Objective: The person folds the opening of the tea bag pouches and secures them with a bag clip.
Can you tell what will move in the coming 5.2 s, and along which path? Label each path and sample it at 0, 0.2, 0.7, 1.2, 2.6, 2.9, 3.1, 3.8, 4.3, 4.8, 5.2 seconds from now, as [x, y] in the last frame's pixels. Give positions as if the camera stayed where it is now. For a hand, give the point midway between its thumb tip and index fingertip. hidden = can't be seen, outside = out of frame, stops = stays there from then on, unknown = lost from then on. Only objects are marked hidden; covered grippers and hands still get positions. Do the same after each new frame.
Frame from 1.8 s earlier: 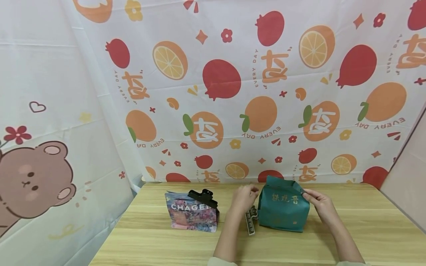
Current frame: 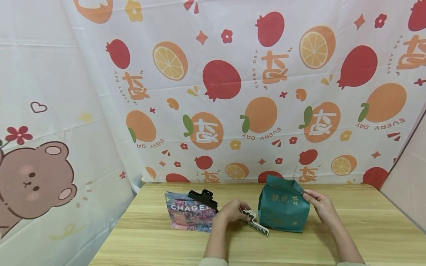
white patterned bag clip: [253, 221] [253, 221] [252, 224] [253, 224] [257, 216] [259, 213] [260, 211] [261, 204] [262, 199] [265, 195] [267, 191]
left hand: [240, 217] [239, 217] [238, 221] [237, 221] [243, 214] [245, 212] [246, 209] [247, 202] [248, 197] [250, 190] [251, 188]

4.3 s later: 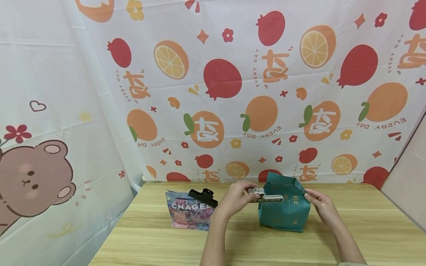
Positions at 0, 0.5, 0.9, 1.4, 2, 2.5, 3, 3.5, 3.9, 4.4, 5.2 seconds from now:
white patterned bag clip: [264, 196] [266, 191] [268, 188] [269, 186] [272, 181] [275, 178] [277, 171] [279, 165] [284, 167] [290, 175] [299, 180]
left hand: [249, 194] [251, 187] [253, 185] [253, 182] [257, 177] [260, 172] [265, 165] [267, 159] [272, 161] [280, 167] [290, 173]

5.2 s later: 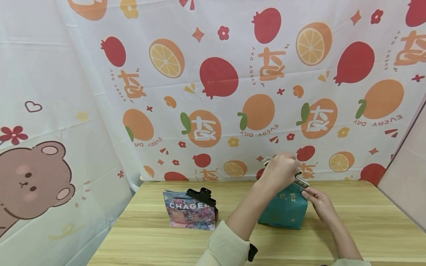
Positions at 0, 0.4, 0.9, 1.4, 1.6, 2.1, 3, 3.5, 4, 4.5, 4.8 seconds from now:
white patterned bag clip: [297, 178] [299, 180] [300, 185] [300, 184] [301, 184] [304, 188] [303, 189] [304, 191] [299, 185] [294, 183] [294, 183]
left hand: [288, 171] [291, 174] [291, 175] [292, 175] [292, 174] [296, 177] [295, 180] [296, 179] [287, 175] [259, 176] [253, 187]

